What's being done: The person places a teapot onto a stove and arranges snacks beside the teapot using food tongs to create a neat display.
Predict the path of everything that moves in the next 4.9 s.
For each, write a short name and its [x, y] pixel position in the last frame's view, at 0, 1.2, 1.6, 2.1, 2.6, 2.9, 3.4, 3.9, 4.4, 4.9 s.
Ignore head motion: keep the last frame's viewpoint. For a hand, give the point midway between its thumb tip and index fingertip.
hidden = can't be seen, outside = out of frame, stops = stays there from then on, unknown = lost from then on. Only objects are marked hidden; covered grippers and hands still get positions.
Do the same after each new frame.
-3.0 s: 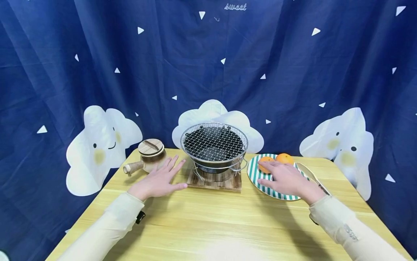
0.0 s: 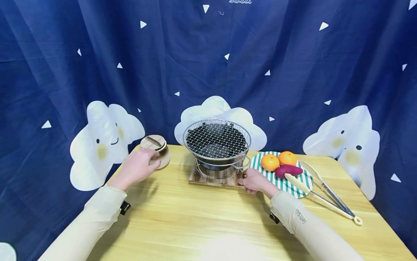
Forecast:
ceramic teapot with wooden lid: [156, 152] [155, 153] [155, 154] [155, 154] [155, 154] [155, 154] [155, 154] [156, 154] [157, 151] [160, 144]
left hand: [157, 158] [138, 162] [138, 163] [139, 165] [140, 165] [140, 165] [141, 165] [141, 164] [142, 162] [144, 156]

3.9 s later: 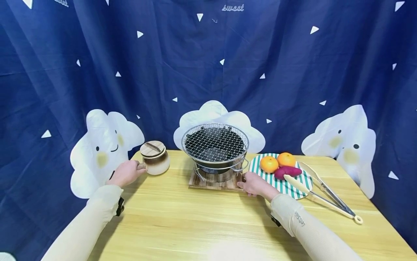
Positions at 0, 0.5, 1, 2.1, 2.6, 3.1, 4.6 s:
ceramic teapot with wooden lid: [155, 159] [156, 156] [159, 149] [164, 127] [172, 119] [184, 117] [205, 121]
left hand: [141, 170] [142, 168] [144, 161] [146, 139] [154, 131] [164, 127] [186, 129]

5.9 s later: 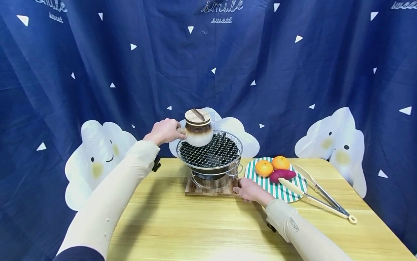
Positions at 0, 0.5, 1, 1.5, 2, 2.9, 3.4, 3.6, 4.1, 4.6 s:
left hand: [181, 136] [180, 131] [169, 128] [161, 138] [164, 159] [181, 182] [186, 183] [187, 182] [191, 184] [190, 188]

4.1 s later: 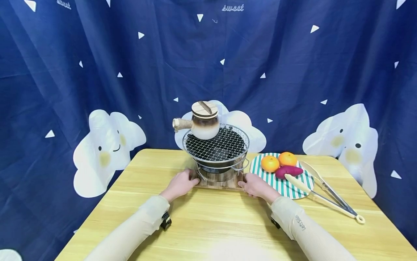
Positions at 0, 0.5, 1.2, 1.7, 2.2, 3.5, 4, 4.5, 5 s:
right hand: [240, 186] [240, 186] [240, 182] [248, 179] [262, 177] [309, 178] [321, 183] [327, 189] [325, 194]

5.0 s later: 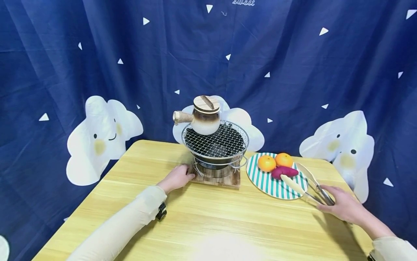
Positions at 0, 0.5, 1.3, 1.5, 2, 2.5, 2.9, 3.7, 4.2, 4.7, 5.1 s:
metal tongs with cream tips: [316, 193] [316, 193] [315, 193] [315, 194] [316, 195] [320, 187] [318, 179] [314, 170] [310, 167] [307, 166] [306, 165]
right hand: [319, 197] [318, 200] [316, 200] [316, 199] [320, 197] [325, 191] [320, 187] [320, 177] [317, 175] stops

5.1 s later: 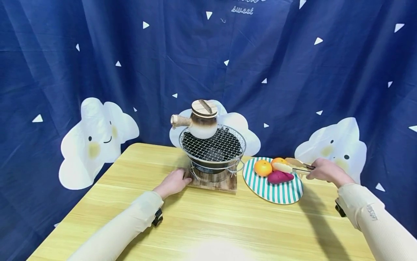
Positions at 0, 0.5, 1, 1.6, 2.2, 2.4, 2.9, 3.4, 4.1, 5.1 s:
metal tongs with cream tips: [303, 169] [302, 168] [304, 166] [309, 159] [312, 148] [310, 144] [299, 138] [285, 133] [262, 128] [254, 127]
orange mandarin: [280, 164] [279, 164] [279, 162] [282, 156] [280, 146] [277, 142] [265, 137] [252, 133] [234, 130] [229, 130]
right hand: [311, 178] [310, 177] [312, 175] [317, 168] [318, 156] [316, 152] [304, 142] [288, 136] [267, 130] [260, 128]

